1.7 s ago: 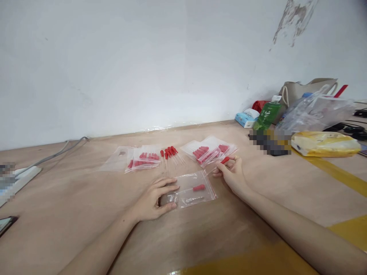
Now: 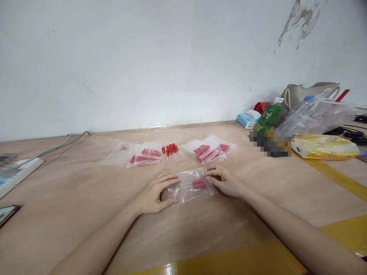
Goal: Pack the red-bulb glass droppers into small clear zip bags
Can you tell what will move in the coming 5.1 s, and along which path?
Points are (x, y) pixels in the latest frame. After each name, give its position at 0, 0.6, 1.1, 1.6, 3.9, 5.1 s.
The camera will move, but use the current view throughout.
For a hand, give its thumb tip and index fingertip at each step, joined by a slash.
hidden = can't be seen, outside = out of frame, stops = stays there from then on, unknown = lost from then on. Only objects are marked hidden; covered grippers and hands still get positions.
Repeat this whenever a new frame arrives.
red-bulb glass dropper: (178, 152) (178, 152) (180, 153) (226, 165) (191, 185) (191, 185)
right hand: (207, 177)/(204, 178) (180, 153)/(180, 151) (181, 155)/(181, 152) (224, 160)/(232, 153) unknown

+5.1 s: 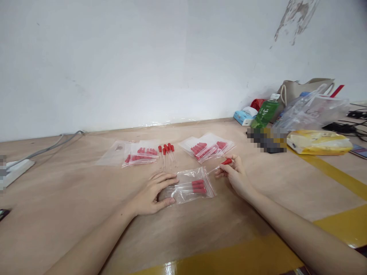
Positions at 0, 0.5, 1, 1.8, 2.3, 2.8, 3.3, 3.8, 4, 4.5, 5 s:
clear zip bag: (192, 186) (189, 186) (189, 185) (184, 187) (185, 186) (191, 185) (189, 186) (189, 185) stops
red-bulb glass dropper: (220, 167) (201, 177) (187, 180) (187, 180) (187, 180) (187, 180) (187, 180) (187, 180) (187, 180) hidden hidden
red-bulb glass dropper: (174, 154) (174, 154) (174, 154) (174, 154) (196, 158) (223, 162) (225, 163) (217, 165) (203, 171) (191, 178) (185, 177)
left hand: (174, 200)/(180, 181) (174, 200)/(180, 177) (174, 199)/(179, 177) (173, 200)/(172, 188) (173, 201)/(179, 181) (174, 200)/(179, 183) (174, 200)/(179, 184) (174, 200)/(179, 179) stops
right hand: (220, 163)/(227, 158) (209, 177)/(207, 173) (206, 180)/(200, 172) (176, 157)/(176, 153) unknown

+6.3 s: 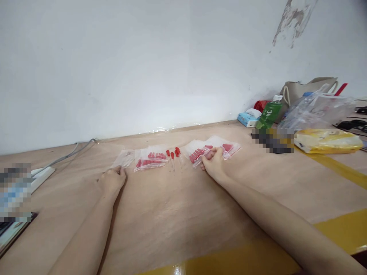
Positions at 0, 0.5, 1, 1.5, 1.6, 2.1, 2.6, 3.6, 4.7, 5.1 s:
clear zip bag: (121, 161) (135, 147) (182, 178) (198, 190) (198, 190) (199, 187) (199, 189) (200, 188) (192, 192) (197, 189)
red-bulb glass dropper: hidden hidden (183, 153) (230, 164) (230, 164) (208, 179) (209, 184) (200, 191) (197, 194) (197, 194)
red-bulb glass dropper: hidden hidden hidden hidden hidden (186, 155) (186, 155) (186, 155) (184, 154) (228, 160)
left hand: (125, 169)/(123, 169) (125, 162)/(125, 157) (170, 195)/(173, 192) (185, 204)/(194, 196) (185, 204)/(194, 195) (185, 204)/(193, 182) (187, 202)/(196, 186) (188, 204)/(194, 187) (187, 206)/(193, 193) (187, 205)/(192, 184)
right hand: (202, 154)/(209, 150) (187, 160)/(185, 156) (181, 155)/(180, 151) (227, 160)/(237, 149) (226, 161)/(236, 152) (217, 174)/(218, 173) (218, 186)/(218, 180) (216, 191)/(214, 189) (177, 152)/(177, 148) (227, 161)/(230, 146)

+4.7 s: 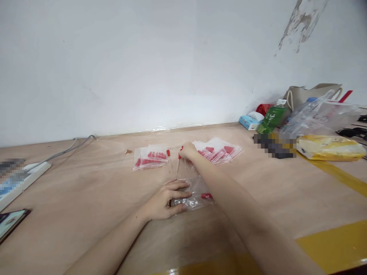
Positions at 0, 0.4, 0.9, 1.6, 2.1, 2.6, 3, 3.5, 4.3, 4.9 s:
clear zip bag: (193, 195) (198, 191) (199, 190) (197, 190) (199, 191) (196, 193) (199, 190) stops
red-bulb glass dropper: (184, 154) (230, 163) (212, 181) (197, 191) (197, 191) (197, 191) (197, 191) (197, 191) hidden hidden
red-bulb glass dropper: hidden (187, 158) (187, 158) (187, 158) (187, 158) (189, 150) (233, 166) (227, 172) (201, 184) (195, 187)
left hand: (187, 209)/(193, 195) (187, 208)/(193, 186) (188, 207)/(193, 184) (187, 206)/(193, 186) (187, 207)/(194, 189) (187, 208)/(192, 184) (187, 206)/(193, 191) (187, 206)/(194, 191) (187, 206)/(192, 182) (187, 207)/(191, 182)
right hand: (177, 153)/(177, 148) (229, 164)/(232, 148) (221, 176)/(222, 173) (216, 188)/(208, 187) (194, 157)/(191, 158) (190, 149)/(191, 142) (231, 162)/(238, 152) (224, 170)/(231, 161) (212, 182)/(207, 179) (217, 184)/(210, 183)

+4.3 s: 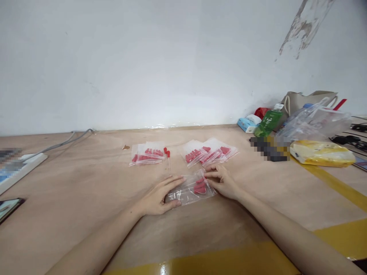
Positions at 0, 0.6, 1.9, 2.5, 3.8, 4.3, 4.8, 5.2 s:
red-bulb glass dropper: (169, 160) (169, 160) (177, 156) (218, 166) (188, 183) hidden hidden hidden
red-bulb glass dropper: (167, 157) (167, 157) (167, 157) (167, 157) (167, 157) (172, 155) (202, 149) (221, 165)
left hand: (180, 203)/(186, 180) (180, 204)/(186, 180) (180, 205)/(186, 185) (179, 204)/(186, 185) (180, 203)/(186, 181) (179, 205)/(183, 188) stops
right hand: (206, 181)/(202, 178) (211, 183)/(204, 182) (178, 154)/(179, 145) (217, 161)/(226, 156) (208, 175)/(206, 169) (172, 159)/(173, 151) (200, 151)/(207, 137) (218, 164)/(229, 155)

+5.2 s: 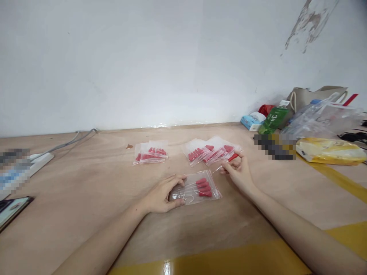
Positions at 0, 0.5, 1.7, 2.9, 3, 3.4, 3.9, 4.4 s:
clear zip bag: (196, 188) (196, 188) (195, 188) (183, 180) (183, 178) (179, 168) (182, 164) (182, 162)
red-bulb glass dropper: (226, 163) (211, 170) (193, 180) hidden hidden hidden hidden hidden
left hand: (184, 203)/(185, 188) (184, 202)/(188, 177) (184, 201)/(189, 177) (186, 192)/(188, 176) (184, 190)/(187, 175) (177, 187)/(181, 173) (172, 177)/(177, 173) (172, 175)/(174, 177)
right hand: (222, 162)/(233, 153) (217, 167)/(221, 166) (206, 178)/(202, 180) (206, 186)/(199, 183) (202, 185)/(196, 183) (191, 174)/(188, 164) (198, 173)/(194, 171) (199, 168)/(196, 171)

